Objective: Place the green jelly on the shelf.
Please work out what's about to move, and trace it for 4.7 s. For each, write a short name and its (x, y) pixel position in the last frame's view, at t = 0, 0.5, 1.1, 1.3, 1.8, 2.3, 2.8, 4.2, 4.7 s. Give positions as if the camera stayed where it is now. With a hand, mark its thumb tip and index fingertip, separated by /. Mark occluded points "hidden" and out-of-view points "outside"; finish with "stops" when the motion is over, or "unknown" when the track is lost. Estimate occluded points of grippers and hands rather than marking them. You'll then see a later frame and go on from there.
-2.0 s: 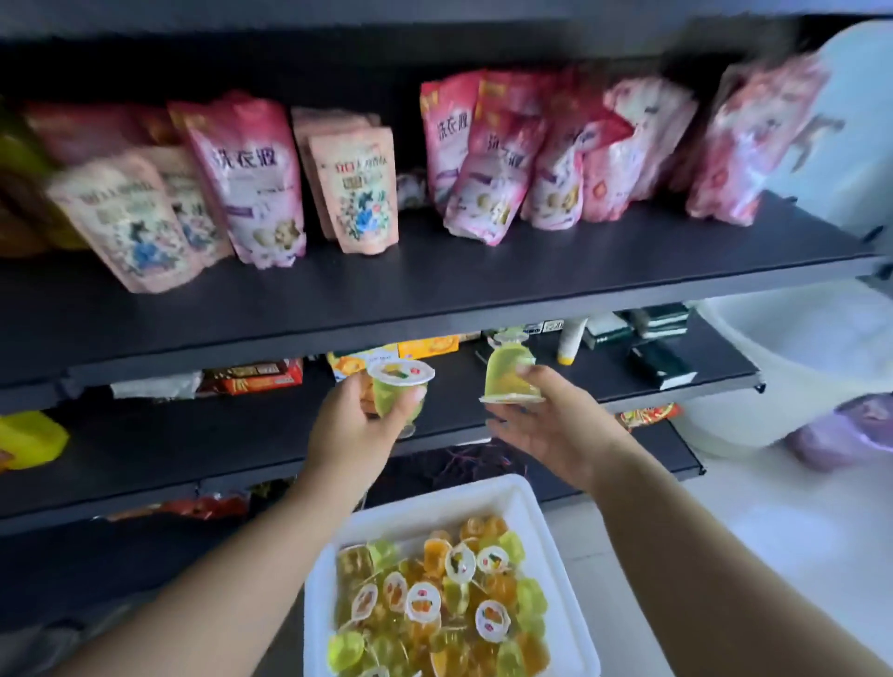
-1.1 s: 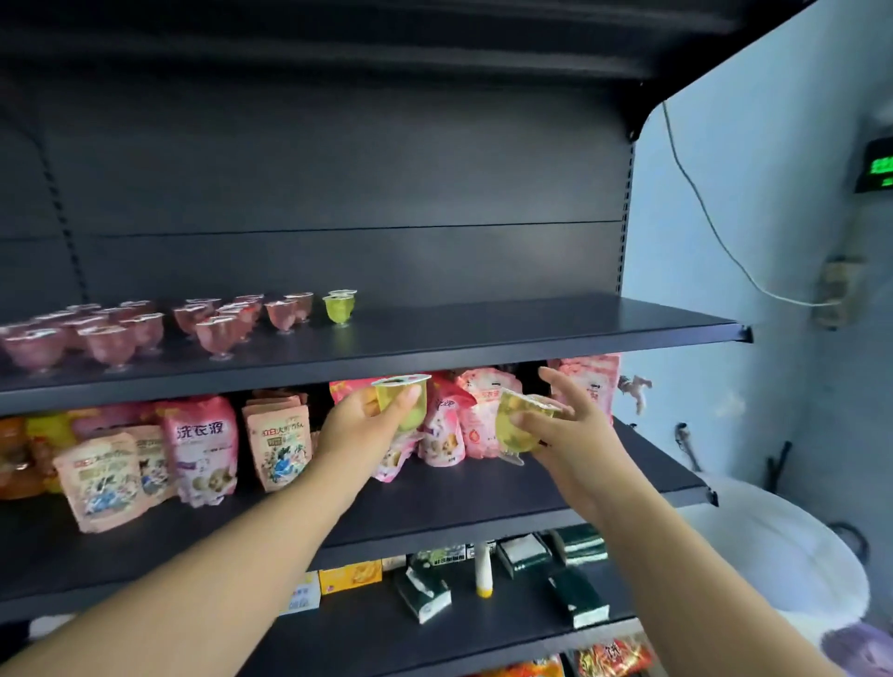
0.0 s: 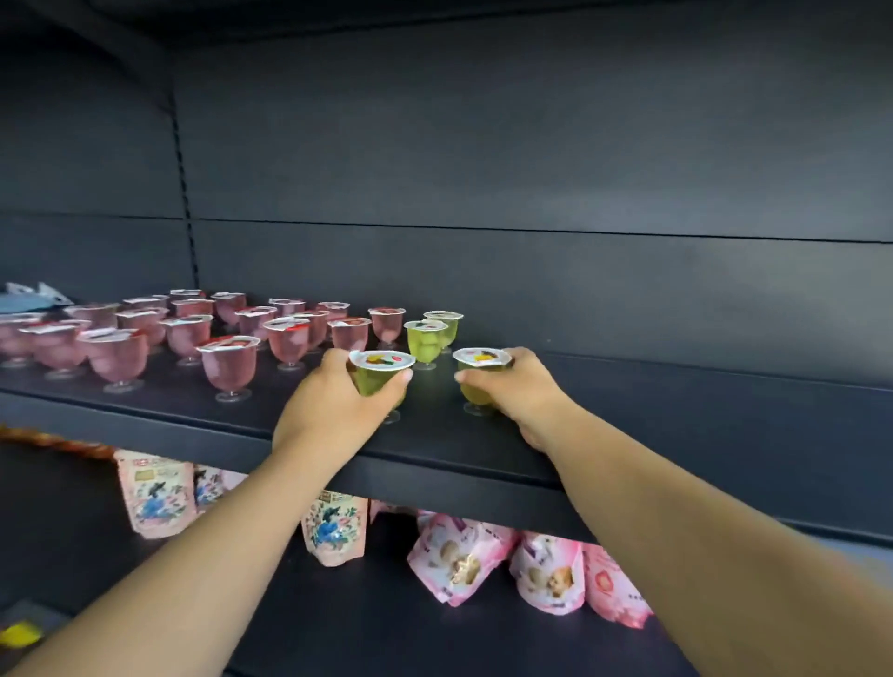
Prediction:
green jelly cup: (481, 377) (418, 358) stops
left hand: (403, 364)/(355, 359) (387, 366)/(356, 360) (403, 379)/(377, 378) (380, 411)/(348, 395) outside unknown
right hand: (449, 371)/(466, 362) (402, 372)/(406, 355) (415, 381)/(420, 367) (452, 389)/(457, 389) outside outside outside outside outside

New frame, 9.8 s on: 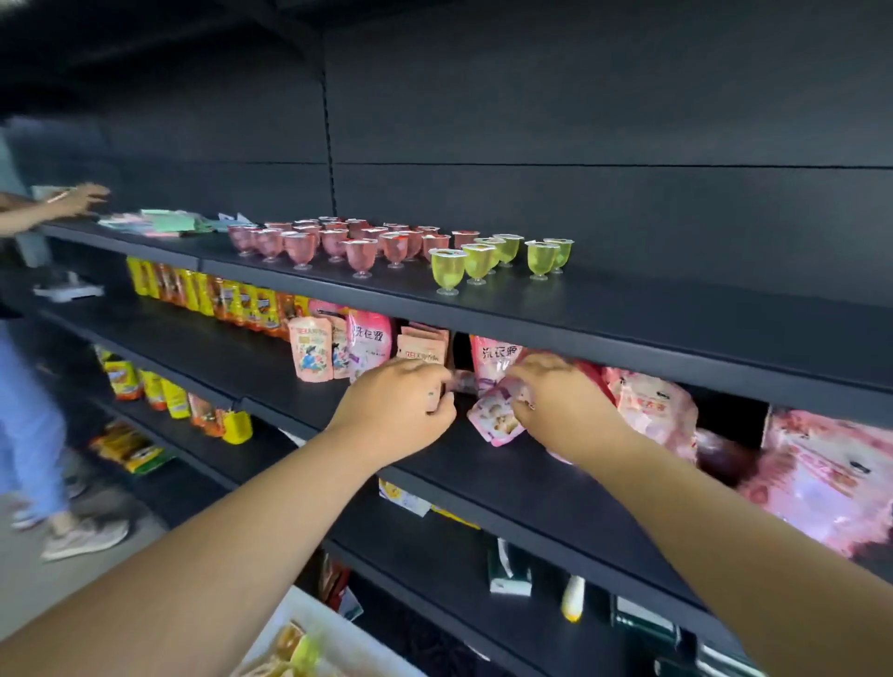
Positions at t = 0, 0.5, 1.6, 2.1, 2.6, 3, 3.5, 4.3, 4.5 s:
green jelly cup: hidden hidden hidden outside outside outside outside (289, 551) (296, 474)
green jelly cup: hidden hidden outside outside outside outside outside (374, 585) (368, 507)
left hand: (451, 384)/(454, 365) (139, 616)/(169, 587) outside outside outside outside outside (282, 545)/(297, 568) (295, 472)/(306, 484)
right hand: (511, 391)/(499, 364) (295, 641)/(306, 623) outside unknown

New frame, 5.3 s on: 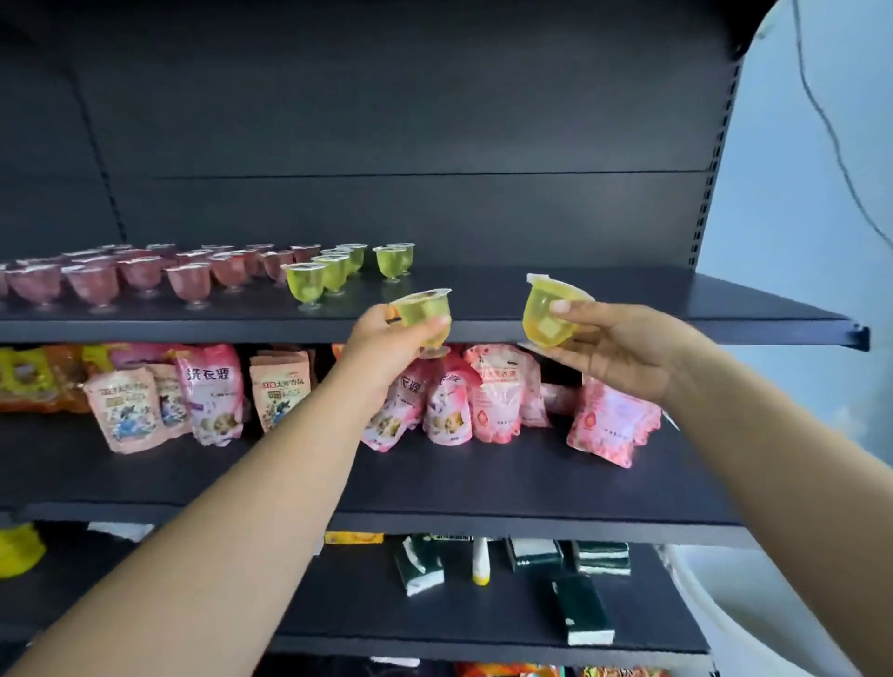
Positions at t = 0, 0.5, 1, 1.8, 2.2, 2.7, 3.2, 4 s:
green jelly cup: (424, 318) (376, 291) (370, 279) stops
green jelly cup: (553, 311) (477, 274) (397, 263) (389, 266) stops
left hand: (462, 309)/(427, 311) (394, 285)/(363, 286) (386, 278)/(350, 275) (387, 284)/(339, 264) (392, 404)/(365, 394) outside/(164, 664) outside outside
right hand: (544, 307)/(529, 293) (465, 270)/(472, 270) (388, 268)/(388, 262) (395, 282)/(400, 274) (440, 322)/(437, 322) (332, 600)/(365, 613) outside outside

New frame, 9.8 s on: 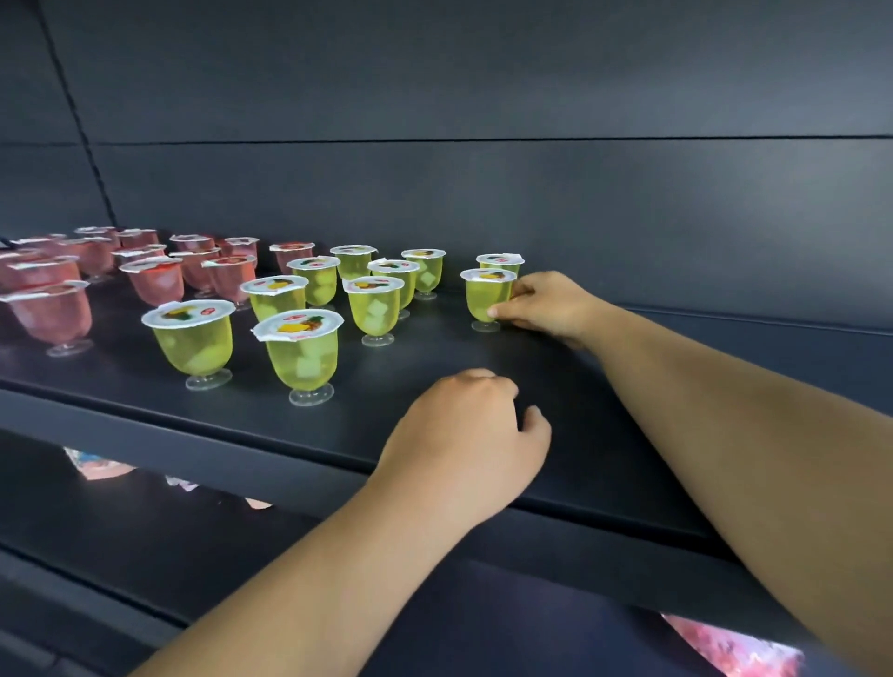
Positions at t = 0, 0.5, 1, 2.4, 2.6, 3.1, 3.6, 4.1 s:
green jelly cup: (487, 295) (469, 312) stops
left hand: (538, 388)/(520, 381) (502, 403)/(499, 380) unknown
right hand: (480, 313)/(487, 309) (554, 350)/(574, 320) unknown

